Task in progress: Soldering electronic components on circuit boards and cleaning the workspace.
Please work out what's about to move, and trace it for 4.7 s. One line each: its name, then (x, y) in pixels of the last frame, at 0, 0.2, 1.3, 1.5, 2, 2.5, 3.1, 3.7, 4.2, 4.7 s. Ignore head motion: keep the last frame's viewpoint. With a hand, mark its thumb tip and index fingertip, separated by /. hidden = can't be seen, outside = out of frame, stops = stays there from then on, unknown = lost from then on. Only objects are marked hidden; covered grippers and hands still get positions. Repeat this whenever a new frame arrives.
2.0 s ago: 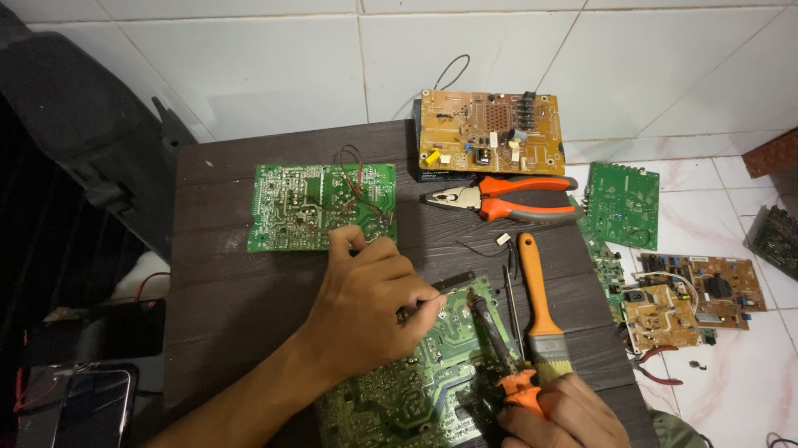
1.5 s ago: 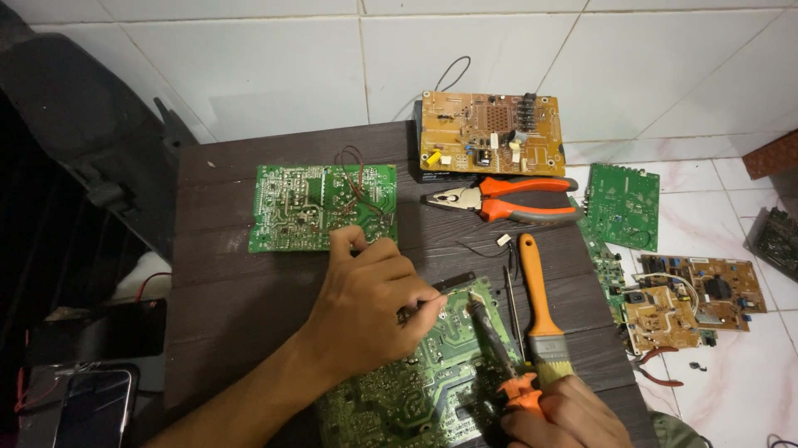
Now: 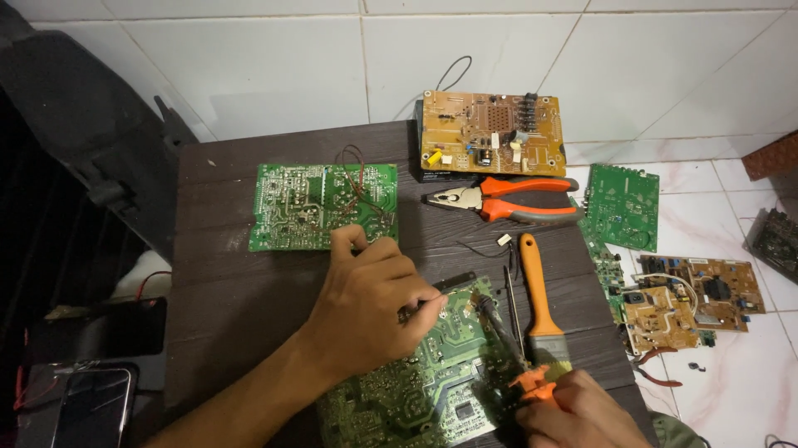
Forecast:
orange soldering iron: (534, 382) (559, 368) (587, 352) (588, 350) (587, 351) (598, 354) (603, 355) (601, 354) (584, 368) (565, 374)
left hand: (440, 296)/(423, 311) (440, 294)/(425, 308) (441, 297)/(424, 312) (442, 298)/(423, 313) (441, 298)/(421, 314) (441, 297)/(424, 311) (441, 297)/(430, 306) (432, 300)/(418, 299) stops
right hand: (519, 427)/(518, 420) (584, 434)/(554, 391) (649, 351)/(597, 356) (648, 349)/(594, 352) (647, 351)/(594, 354) (665, 358)/(614, 358) (675, 359)/(618, 358) (670, 357)/(613, 359) (650, 374)/(596, 380) (624, 394)/(576, 383)

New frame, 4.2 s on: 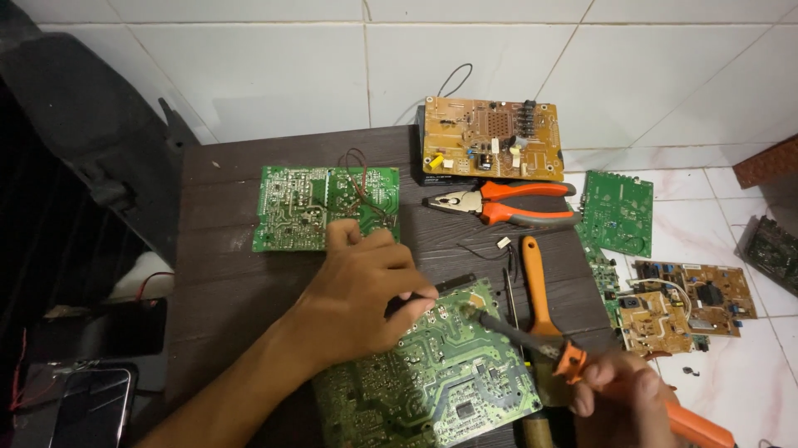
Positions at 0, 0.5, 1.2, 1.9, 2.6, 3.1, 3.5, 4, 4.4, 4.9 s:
orange soldering iron: (583, 368) (565, 375) (534, 377) stops
left hand: (429, 304)/(427, 301) (431, 305)/(436, 303) (430, 306)/(434, 305) (433, 296)/(422, 308) (433, 302)/(418, 311) stops
right hand: (648, 374)/(595, 381) (623, 393)/(576, 384) (573, 411)/(533, 393) (568, 405)/(530, 391) (573, 414)/(531, 393) (569, 416)/(529, 395) (565, 409)/(528, 395) (568, 409)/(530, 396) (569, 411)/(529, 395) (567, 416)/(528, 397)

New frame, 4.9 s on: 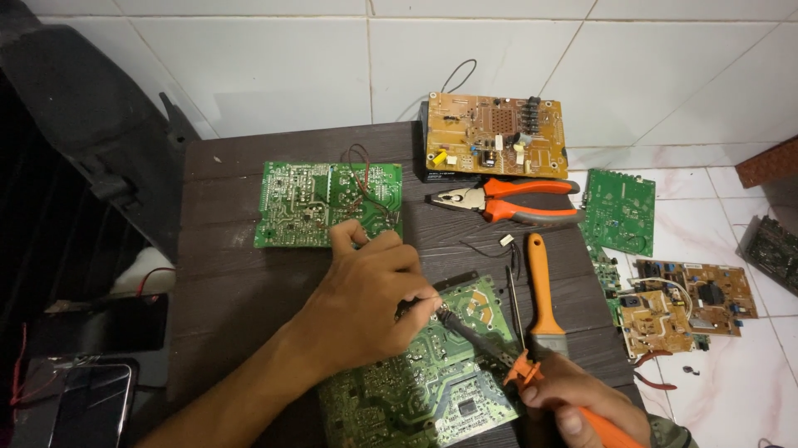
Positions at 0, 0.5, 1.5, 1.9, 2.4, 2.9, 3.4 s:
orange soldering iron: (534, 377) (537, 378) (534, 376) (536, 375) (574, 365) (628, 372) (614, 397)
left hand: (435, 302)/(418, 314) (435, 298)/(428, 295) (434, 307)/(439, 312) (438, 298)/(436, 297) (421, 260)/(433, 249) (443, 302)/(432, 295) (459, 313)/(457, 299)
right hand: (570, 415)/(531, 396) (573, 413)/(534, 393) (571, 411)/(532, 392) (572, 408)/(534, 390) (598, 400)/(572, 377) (621, 401)/(612, 374) (598, 417)/(583, 395)

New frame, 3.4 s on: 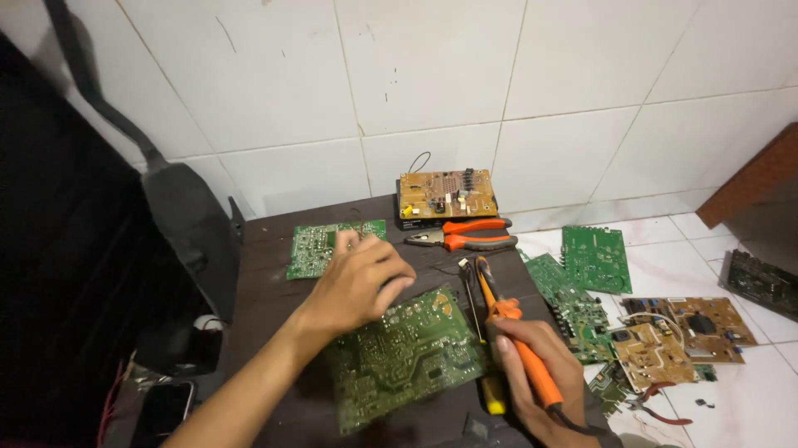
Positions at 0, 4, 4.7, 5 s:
orange soldering iron: (514, 326) (578, 193) (496, 179) (500, 181)
left hand: (412, 285)/(412, 277) (379, 231)/(374, 236) (367, 224)/(368, 223) (357, 220)/(361, 220)
right hand: (504, 341)/(494, 328) (613, 181)/(586, 189) (505, 172)/(500, 173) (523, 160)/(494, 180)

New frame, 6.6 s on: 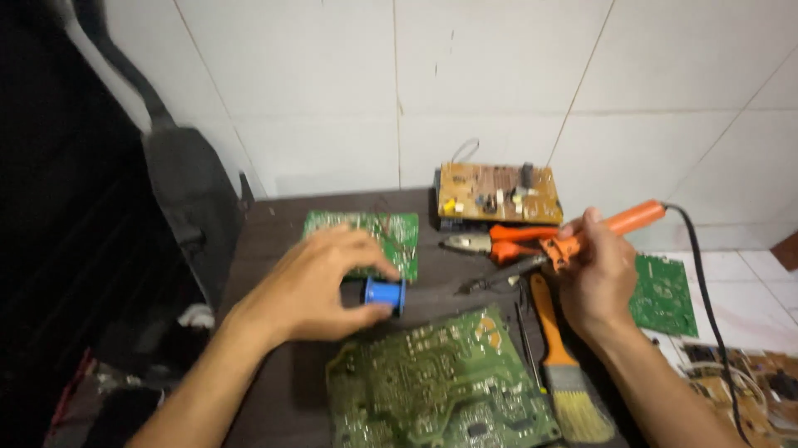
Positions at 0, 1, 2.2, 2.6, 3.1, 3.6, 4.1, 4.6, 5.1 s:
orange soldering iron: (570, 246) (535, 223) (511, 241) (518, 236) (519, 233) (532, 240) (523, 238) (535, 231) (566, 222)
blue spool of solder wire: (384, 295) (426, 263) (434, 272) (430, 267) (434, 264) (462, 250) (454, 251) (457, 265) (498, 245)
left hand: (392, 309)/(396, 282) (429, 274)/(441, 229) (452, 306)/(437, 270) (447, 299)/(427, 263) (447, 294)/(407, 266) (448, 289)/(458, 277) (457, 285)/(444, 290) (447, 282)/(437, 288) (374, 239)/(355, 239)
right hand: (594, 214)/(562, 240) (481, 268)/(513, 216) (461, 292)/(489, 243) (465, 285)/(497, 231) (467, 285)/(504, 233) (472, 280)/(513, 230) (465, 285)/(506, 233) (478, 276)/(519, 217) (515, 250)/(554, 206)

